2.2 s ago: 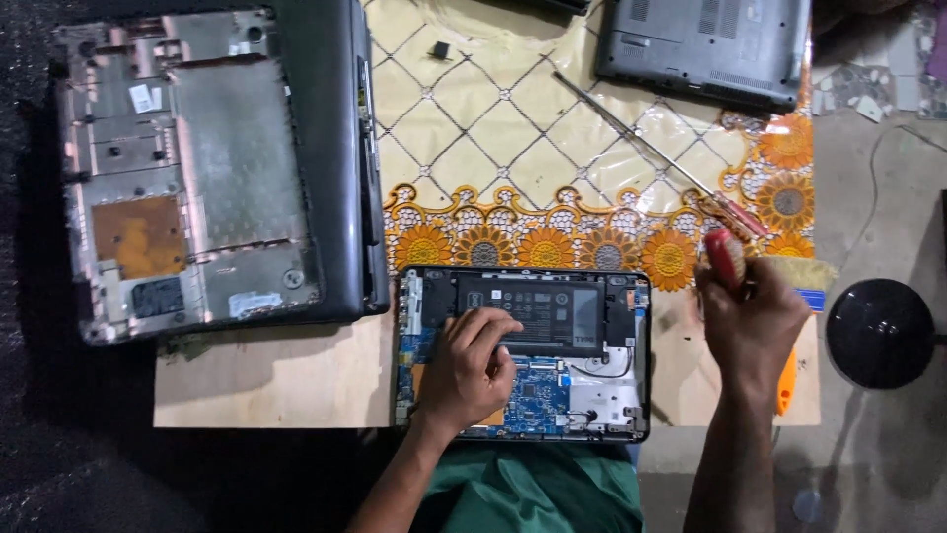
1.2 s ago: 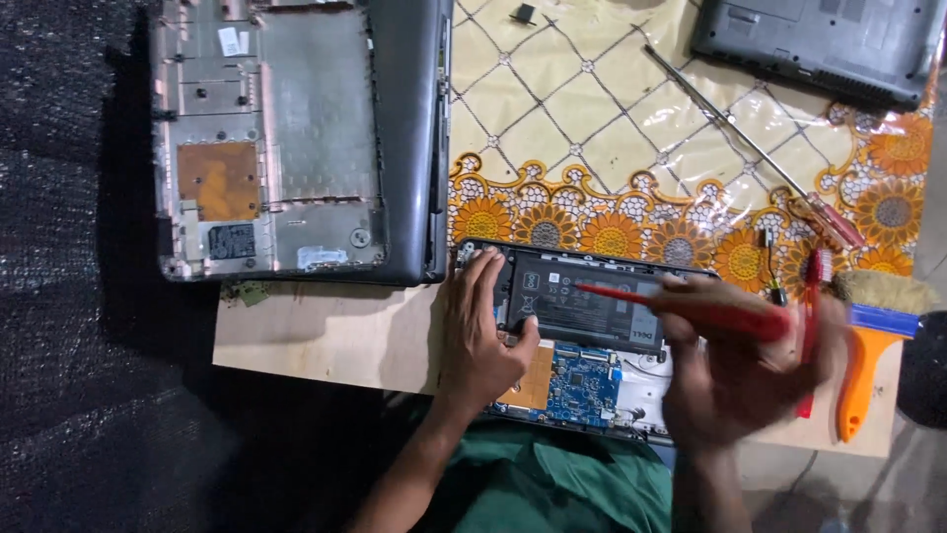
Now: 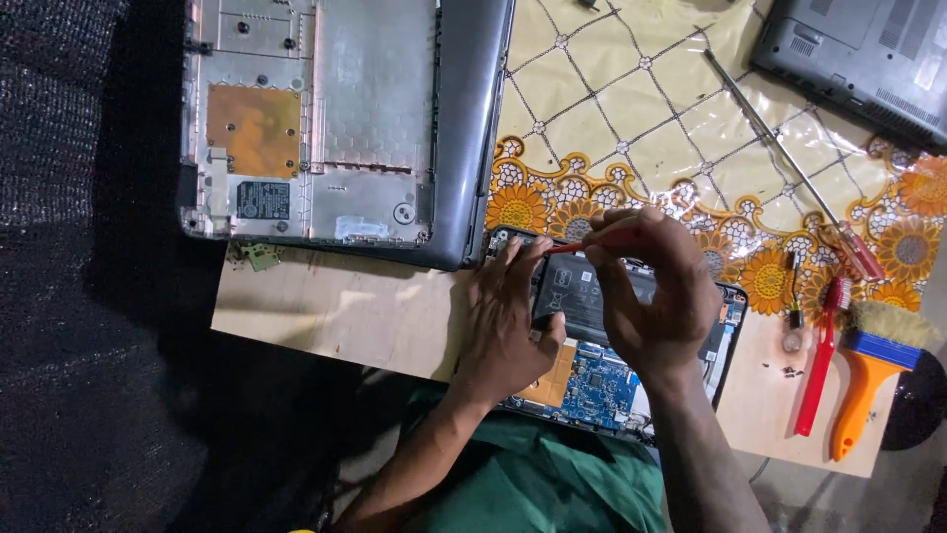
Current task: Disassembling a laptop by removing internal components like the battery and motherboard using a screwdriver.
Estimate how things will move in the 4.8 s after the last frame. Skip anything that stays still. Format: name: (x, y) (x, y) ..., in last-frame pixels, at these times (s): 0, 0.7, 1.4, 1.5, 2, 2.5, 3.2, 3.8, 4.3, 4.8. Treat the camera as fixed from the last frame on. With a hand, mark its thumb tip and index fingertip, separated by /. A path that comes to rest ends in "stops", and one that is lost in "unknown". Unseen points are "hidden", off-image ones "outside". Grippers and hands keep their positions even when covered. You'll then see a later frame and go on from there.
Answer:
red screwdriver with tan grip: (610, 240) (607, 242) (578, 239) (570, 231) (582, 206) (575, 227) (565, 246) (591, 316) (585, 316) (554, 333)
left hand: (554, 320)/(545, 248) (558, 320)/(545, 249) (556, 269)/(568, 218) (556, 260)/(572, 215) (570, 241)/(571, 205) (579, 247)/(577, 204) (580, 246)/(559, 230) (572, 331)/(592, 305) (560, 332)/(584, 308) (564, 348)/(568, 317)
right hand: (595, 250)/(646, 210) (588, 253)/(634, 213) (615, 257)/(578, 266) (635, 282)/(570, 263) (578, 219)/(611, 178) (589, 227)/(570, 203) (553, 257)/(548, 238) (596, 340)/(615, 311) (590, 339)/(607, 311) (572, 370)/(554, 352)

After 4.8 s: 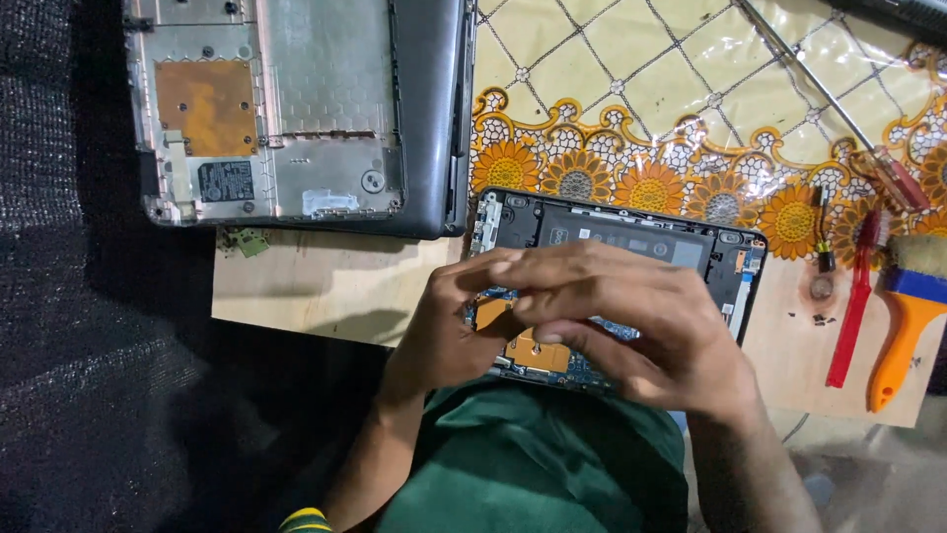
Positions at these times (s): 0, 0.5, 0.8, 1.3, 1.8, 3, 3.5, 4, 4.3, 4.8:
red screwdriver with tan grip: (530, 299) (525, 306) (528, 311) (517, 293) (516, 294) (527, 305) (534, 320) (532, 303) (534, 317) (519, 309)
left hand: (548, 314)/(550, 280) (540, 304)/(512, 290) (544, 310)/(528, 283) (531, 309)/(543, 269) (543, 302)/(522, 283) (557, 306)/(529, 288) (564, 320)/(524, 279) (552, 328)/(523, 286) (543, 319)/(537, 283) (519, 302)/(523, 279)
right hand: (542, 338)/(522, 320) (598, 316)/(541, 342) (533, 329)/(510, 303) (513, 326)/(516, 293) (593, 292)/(527, 309) (607, 303)/(533, 332) (528, 347)/(520, 299) (524, 346)/(524, 307) (546, 364)/(517, 296) (524, 337)/(527, 301)

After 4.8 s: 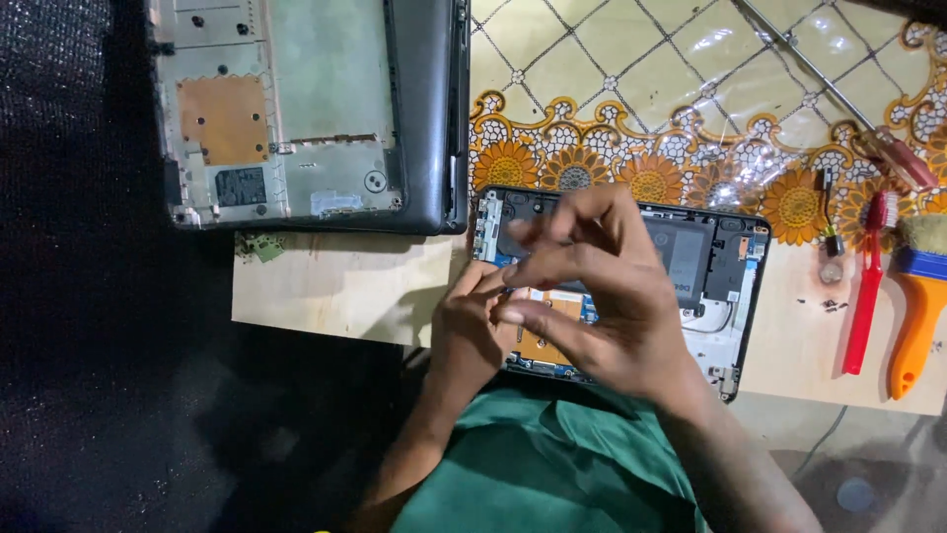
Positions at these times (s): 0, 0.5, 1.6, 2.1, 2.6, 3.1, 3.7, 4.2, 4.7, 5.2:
red screwdriver with tan grip: (513, 295) (520, 286) (634, 306) (764, 439) (783, 455) (785, 460) (839, 479) (940, 376) (932, 330) (924, 224)
left hand: (518, 293)/(522, 271) (515, 296)/(526, 272) (527, 281)/(528, 279) (569, 270)/(567, 271) (794, 289)/(813, 295) (818, 288)/(833, 285) (830, 278)/(875, 278) (680, 294)/(706, 268) (696, 309)/(689, 220) (696, 308)/(690, 223)
right hand: (508, 311)/(511, 278) (514, 309)/(515, 294) (649, 336)/(689, 314) (788, 403)/(785, 383) (782, 440)/(777, 428) (784, 436)/(778, 421) (858, 484)/(843, 436) outside outside (943, 247)/outside

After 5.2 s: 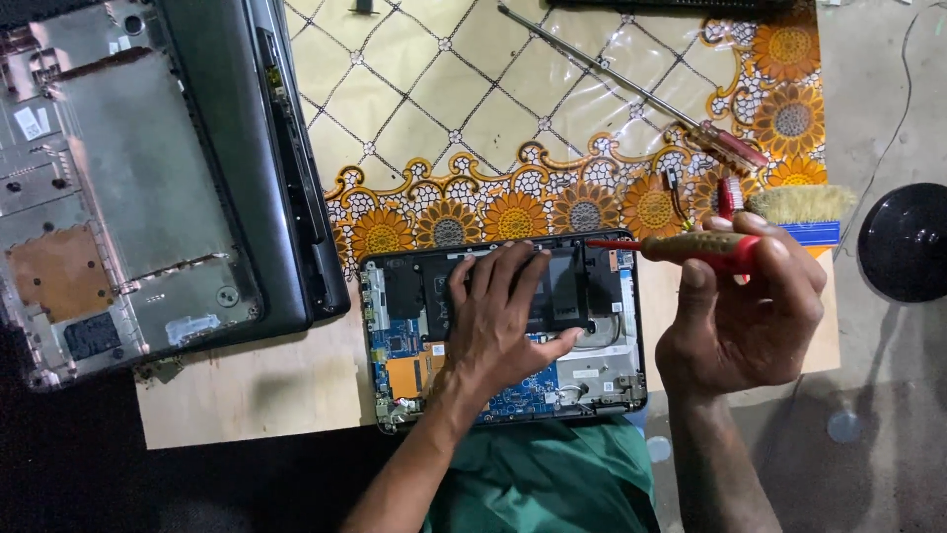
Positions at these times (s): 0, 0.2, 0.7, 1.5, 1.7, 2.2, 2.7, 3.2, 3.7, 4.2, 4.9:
red screwdriver with tan grip: (684, 249) (675, 245) (629, 225) (624, 210) (618, 213) (629, 215) (621, 210) (616, 200) (626, 188) (658, 194) (653, 200)
left hand: (577, 332)/(546, 257) (575, 331)/(546, 256) (566, 280)/(563, 236) (586, 234)/(625, 193) (614, 245)/(616, 195) (624, 249)/(630, 202) (583, 248)/(612, 204) (607, 237)/(609, 231) (594, 239)/(594, 222) (566, 229)/(581, 215) (563, 230)/(579, 218)
right hand: (704, 266)/(766, 249) (698, 262)/(758, 242) (631, 234)/(667, 205) (624, 231)/(646, 202) (626, 235)/(633, 223) (610, 221)/(638, 168) (619, 243)/(659, 141) (596, 226)/(603, 215) (597, 223)/(602, 219) (616, 223)/(614, 216) (606, 226)/(607, 216)

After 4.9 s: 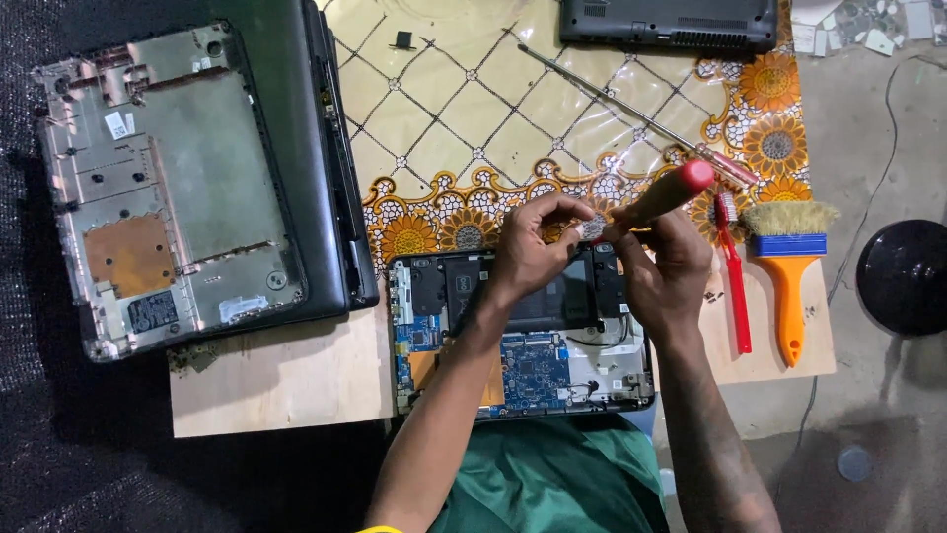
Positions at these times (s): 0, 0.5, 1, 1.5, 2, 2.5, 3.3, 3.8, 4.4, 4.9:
red screwdriver with tan grip: (656, 200) (657, 198) (698, 217) (568, 210) (547, 215) (539, 217) (580, 251) (589, 240) (738, 183) (709, 236)
left hand: (575, 231)/(590, 219) (578, 227)/(596, 211) (581, 244)/(588, 235) (527, 216)/(541, 201) (513, 230)/(541, 196) (505, 222)/(522, 183) (517, 207)/(533, 189) (515, 207)/(532, 189) (553, 228)/(560, 207) (575, 240)/(576, 242)
right hand: (614, 224)/(616, 214) (615, 224)/(617, 214) (656, 224)/(644, 226) (602, 237)/(598, 232) (593, 230)/(589, 236) (586, 243)/(577, 241) (591, 260)/(589, 247) (595, 253)/(592, 239) (691, 208)/(677, 202) (663, 229)/(659, 230)

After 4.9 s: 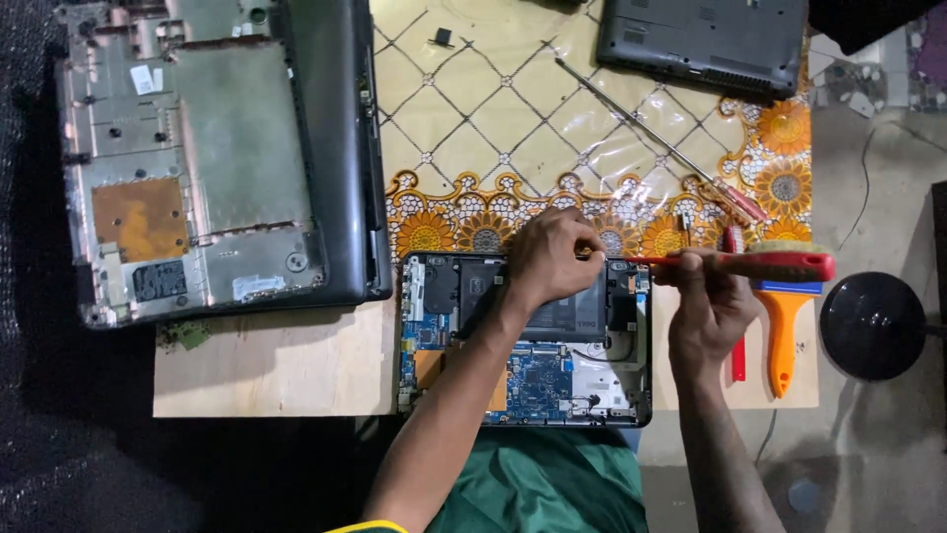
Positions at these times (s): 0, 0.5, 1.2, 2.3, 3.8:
red screwdriver with tan grip: (732, 265) (728, 264) (742, 264) (736, 265) (657, 310)
left hand: (594, 255)/(594, 257) (597, 257)/(598, 260) (607, 255)/(609, 250) stops
right hand: (688, 253)/(682, 254) (687, 255)/(679, 252) (706, 253)/(691, 253) (704, 252)/(686, 254) (623, 285)/(627, 299)

